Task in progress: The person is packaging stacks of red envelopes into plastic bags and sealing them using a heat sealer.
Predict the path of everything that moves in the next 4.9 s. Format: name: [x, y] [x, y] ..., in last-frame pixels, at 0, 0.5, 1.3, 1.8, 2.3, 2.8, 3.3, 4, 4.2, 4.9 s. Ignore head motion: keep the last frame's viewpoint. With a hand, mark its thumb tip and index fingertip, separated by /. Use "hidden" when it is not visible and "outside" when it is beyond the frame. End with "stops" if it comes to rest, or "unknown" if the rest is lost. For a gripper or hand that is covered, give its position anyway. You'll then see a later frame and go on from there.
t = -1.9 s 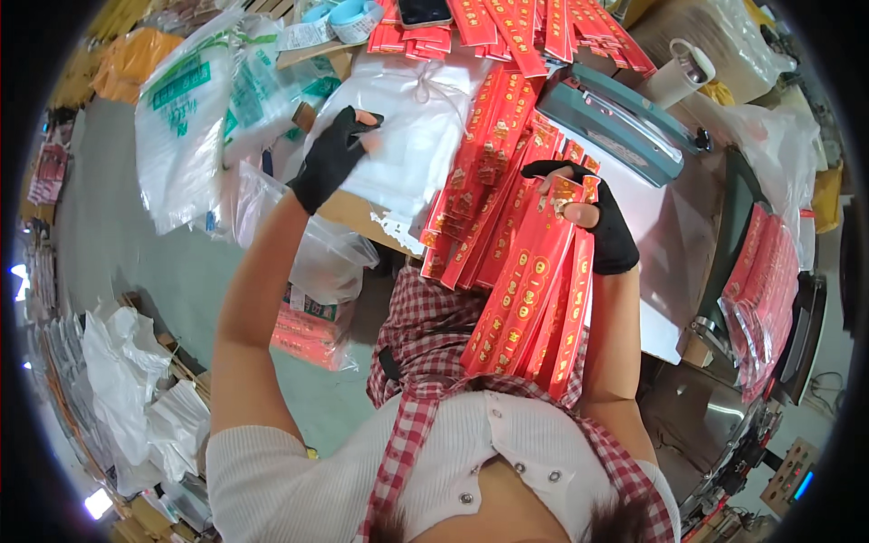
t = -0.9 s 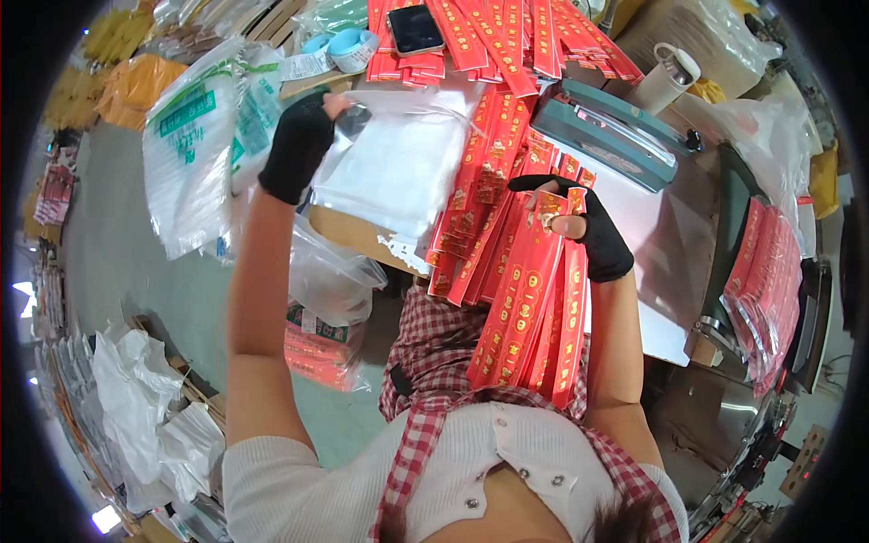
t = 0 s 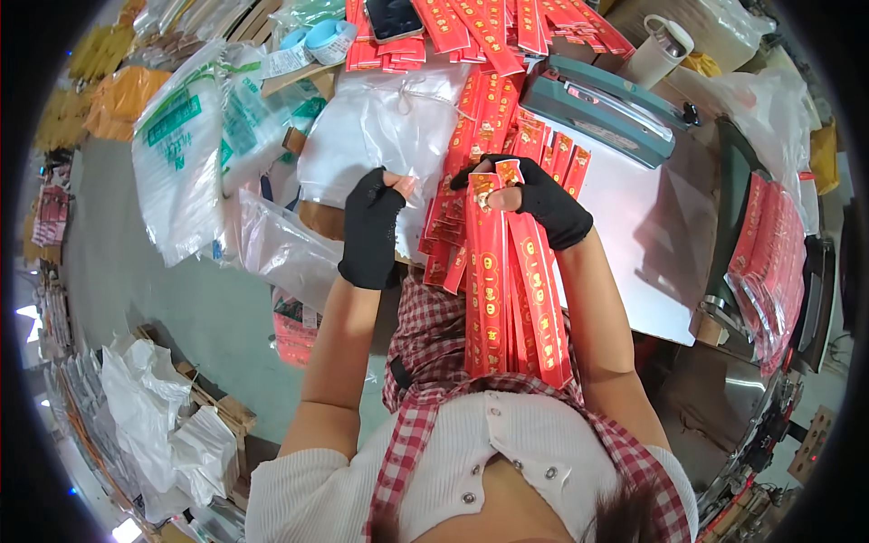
bundle of red envelopes: [509, 271] [499, 273] [507, 275] [510, 274] [517, 275] [525, 291] [503, 294] [519, 273] [514, 276] [471, 270]
clear plastic bag: [391, 147] [402, 135] [406, 133] [417, 137] [425, 150] [467, 115] [463, 150] [476, 140] [470, 152] [470, 251]
left hand: [413, 184]/[410, 182] [423, 188]/[400, 210] [413, 180]/[416, 171] [432, 177]/[424, 188] [386, 161]/[379, 169] [480, 143]/[466, 139] [514, 237]/[512, 214] [492, 243]/[485, 242] [495, 263]/[485, 255] [448, 345]/[446, 331]
right hand: [491, 199]/[465, 176] [473, 195]/[459, 177] [484, 195]/[464, 177] [490, 198]/[469, 176] [510, 189]/[491, 171] [507, 227]/[488, 196] [478, 169]/[461, 136] [508, 191]/[509, 134] [506, 191]/[506, 156] [521, 330]/[526, 308]

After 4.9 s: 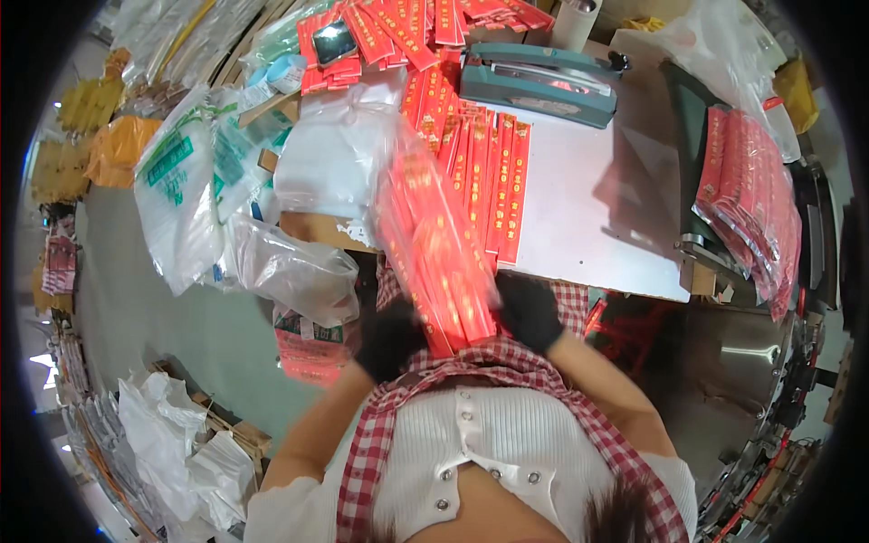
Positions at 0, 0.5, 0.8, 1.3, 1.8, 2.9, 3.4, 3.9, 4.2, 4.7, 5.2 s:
bundle of red envelopes: [434, 251] [540, 129] [622, 143] [624, 135] [640, 149] [624, 194] [629, 224] [587, 213] [554, 199] [541, 155] [544, 145]
clear plastic bag: [428, 231] [540, 129] [629, 128] [626, 120] [644, 134] [629, 181] [637, 204] [572, 201] [554, 175] [541, 149] [545, 140]
red envelope: hidden [722, 201] [638, 330] [559, 313] hidden hidden hidden hidden hidden hidden hidden
left hand: [424, 328]/[420, 314] outside/[427, 7] outside/[617, 10] [585, 23]/[584, 35] [632, 60]/[615, 63] [578, 79]/[572, 79] [592, 83]/[576, 106] [534, 225]/[527, 199] [527, 144]/[526, 132] [532, 96]/[534, 104] [503, 153]/[496, 152]
right hand: [493, 303]/[495, 281] [688, 101]/[661, 92] [743, 44]/[729, 63] [532, 317]/[537, 299] [800, 87]/[786, 75] [637, 179]/[657, 125] [644, 172]/[655, 160] [610, 130]/[625, 111] [621, 44]/[635, 44] [615, 83]/[618, 70] [598, 93]/[618, 77]

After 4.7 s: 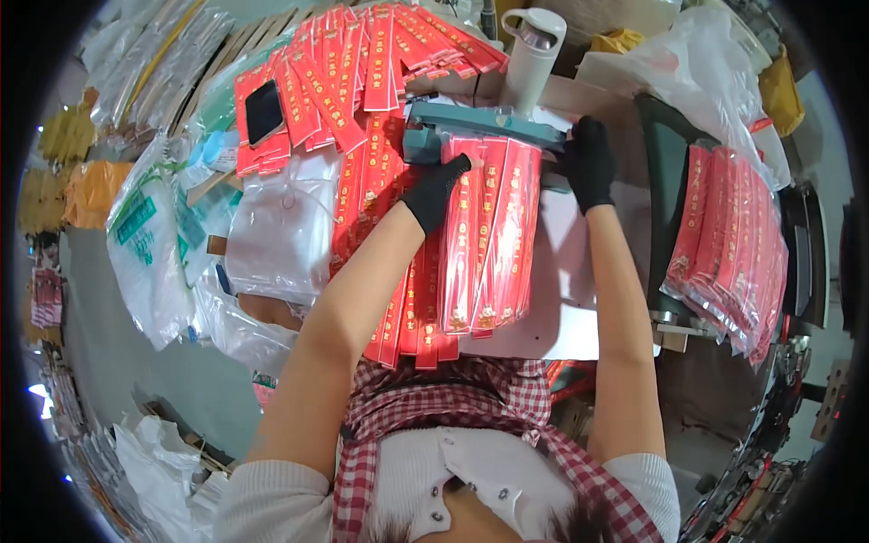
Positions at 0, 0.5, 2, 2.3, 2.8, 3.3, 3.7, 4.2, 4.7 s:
bundle of red envelopes: [486, 231] [482, 233] [708, 270] stops
clear plastic bag: [486, 224] [483, 226] [708, 270] stops
teal heat sealer: [486, 129] [489, 132] [483, 171] stops
stack of red envelopes: [418, 299] [418, 299] [418, 299] [417, 286] [408, 279] [404, 277] [408, 284] [407, 285] [411, 295]
red envelope: hidden hidden [455, 268] [469, 260] [580, 273] [596, 282] stops
red envelope: hidden hidden [439, 269] [459, 265] [568, 279] [574, 287] [574, 287] [574, 287] [607, 282]
red envelope: hidden hidden hidden hidden hidden [459, 256] [537, 268] [536, 260] [601, 273]
pair of red envelopes: hidden hidden hidden hidden hidden hidden [461, 266] [493, 278] [498, 289]
left hand: [476, 159]/[481, 162] [444, 235]/[440, 227] [385, 333]/[362, 297] [426, 295]/[394, 253] [406, 284]/[383, 251] [416, 276]/[374, 240] [421, 292]/[381, 260] [412, 288]/[372, 256] [428, 286]/[398, 243]
right hand: [572, 130]/[575, 114] [552, 145]/[576, 124] [740, 245]/[756, 223] [469, 275]/[461, 242] [559, 283]/[564, 253] [449, 266]/[473, 251] [526, 263]/[549, 252] [482, 274]/[497, 252] [568, 278]/[571, 252]

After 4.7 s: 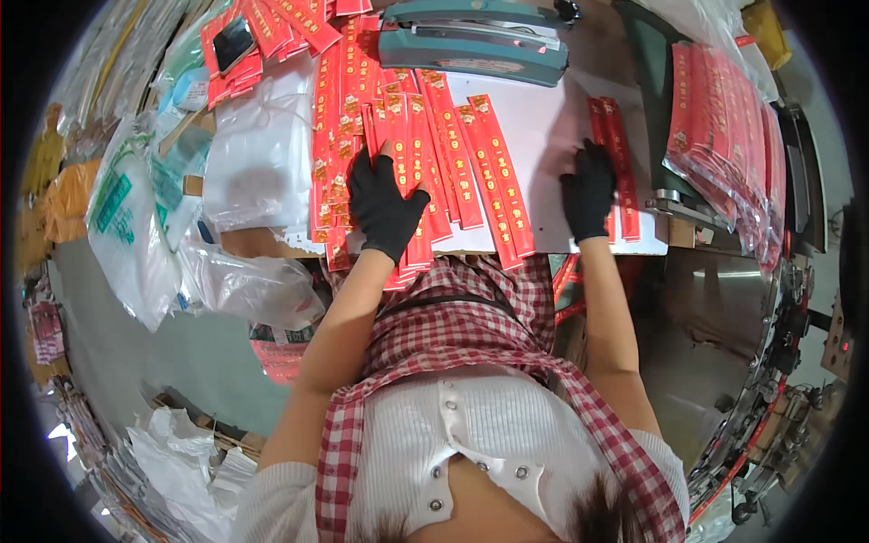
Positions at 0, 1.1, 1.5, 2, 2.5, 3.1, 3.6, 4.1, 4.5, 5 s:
stack of red envelopes: [405, 183] [400, 175] [396, 182] [396, 182] [380, 188] [382, 188] [386, 189] [378, 190] [367, 197] [407, 187]
pair of red envelopes: [497, 179] [497, 179] [497, 179] [544, 168] [599, 178] [599, 178] [599, 178] [599, 178] [599, 178] hidden
red envelope: [452, 149] [452, 149] [452, 149] [452, 149] [457, 146] [516, 160] [577, 174] [577, 174] [577, 174] hidden
red envelope: hidden hidden hidden hidden hidden [438, 143] [454, 139] [534, 157] [539, 144] [599, 160]
red envelope: hidden hidden hidden hidden hidden hidden [422, 177] [419, 179] [517, 152] [591, 151]
left hand: [421, 188]/[386, 142] [409, 190]/[379, 148] [410, 190]/[379, 148] [412, 190]/[380, 148] [384, 187]/[347, 153] [385, 189]/[347, 159] [400, 186]/[348, 155] [390, 192]/[349, 170] [380, 187]/[362, 168] [416, 189]/[418, 172]
right hand: [567, 174]/[567, 146] [604, 168]/[618, 152] [580, 165]/[597, 146] [539, 194]/[541, 158] [451, 170]/[450, 136] [513, 191]/[506, 155] [460, 173]/[471, 150] [435, 205]/[445, 178] [511, 183]/[524, 156] [467, 195]/[466, 175]

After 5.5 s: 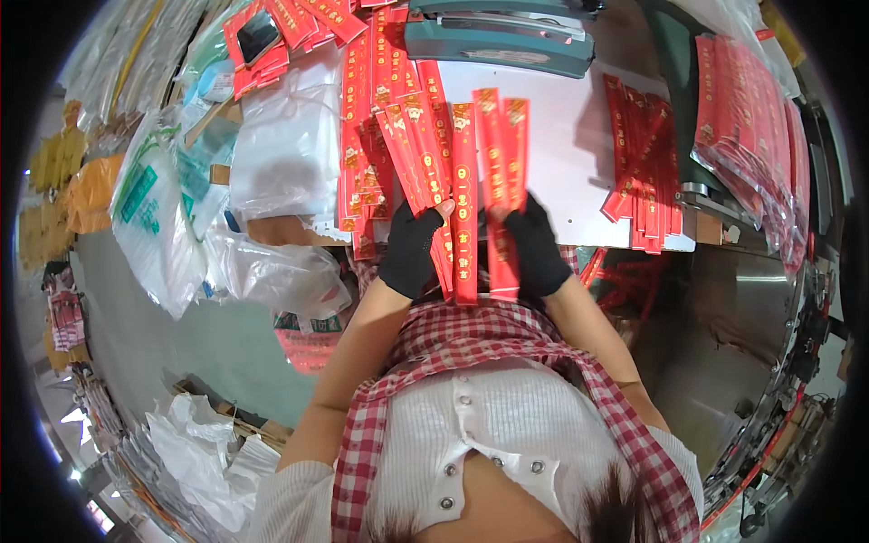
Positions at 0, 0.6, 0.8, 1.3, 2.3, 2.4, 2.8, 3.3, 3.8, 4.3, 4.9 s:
red envelope: [508, 190] [586, 160] [586, 160] hidden hidden hidden hidden hidden hidden hidden hidden
red envelope: [464, 201] [486, 189] [533, 175] [597, 158] hidden hidden hidden hidden hidden hidden hidden
red envelope: hidden [428, 201] [434, 202] [520, 162] [604, 159] [604, 159] [604, 159] hidden hidden hidden hidden
red envelope: hidden hidden hidden [446, 132] [483, 138] [483, 142] [490, 145] [602, 122] hidden hidden hidden
red envelope: hidden hidden hidden hidden [404, 182] [407, 189] [413, 193] [455, 158] [612, 124] [618, 148] [618, 148]
red envelope: hidden hidden hidden hidden hidden hidden hidden [430, 195] [455, 172] [491, 138] hidden
small bunch of red envelopes: hidden hidden hidden hidden hidden hidden hidden hidden [381, 129] [359, 145] [389, 175]
left hand: [449, 202]/[446, 182] [443, 203]/[453, 191] [444, 200]/[460, 195] [454, 201]/[432, 185] [397, 212]/[401, 206] [393, 218]/[401, 211] [400, 229]/[411, 220] [460, 212]/[469, 203] [422, 119]/[398, 97] [398, 69]/[390, 72] [411, 184]/[415, 172]
right hand: [502, 205]/[499, 192] [471, 227]/[479, 197] [531, 207]/[544, 178] [513, 213]/[520, 185] [488, 157]/[500, 136] [489, 164]/[501, 143] [492, 164]/[500, 152] [553, 169]/[574, 135] [546, 142]/[571, 108] [513, 169]/[519, 152] [500, 197]/[504, 171]

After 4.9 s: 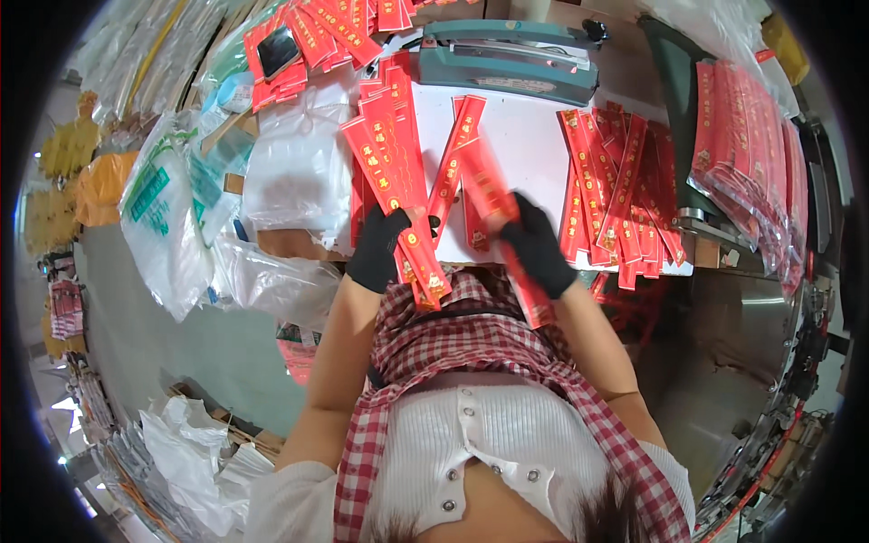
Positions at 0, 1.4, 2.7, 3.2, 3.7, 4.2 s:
small bunch of red envelopes: [396, 197] [452, 210] [436, 224] [429, 214] [440, 221] [444, 228]
red envelope: hidden hidden [496, 219] [552, 164] [537, 170] [537, 170]
red envelope: hidden hidden hidden [440, 180] [489, 197] [566, 157]
left hand: [417, 206]/[422, 195] [465, 235]/[469, 218] [455, 245]/[458, 231] [447, 232]/[461, 222] [453, 239]/[462, 231] [460, 238]/[473, 247]
right hand: [502, 221]/[507, 196] [517, 201]/[521, 177] [488, 210]/[486, 200] [533, 165]/[536, 158] [471, 214]/[466, 208] [516, 185]/[555, 146]

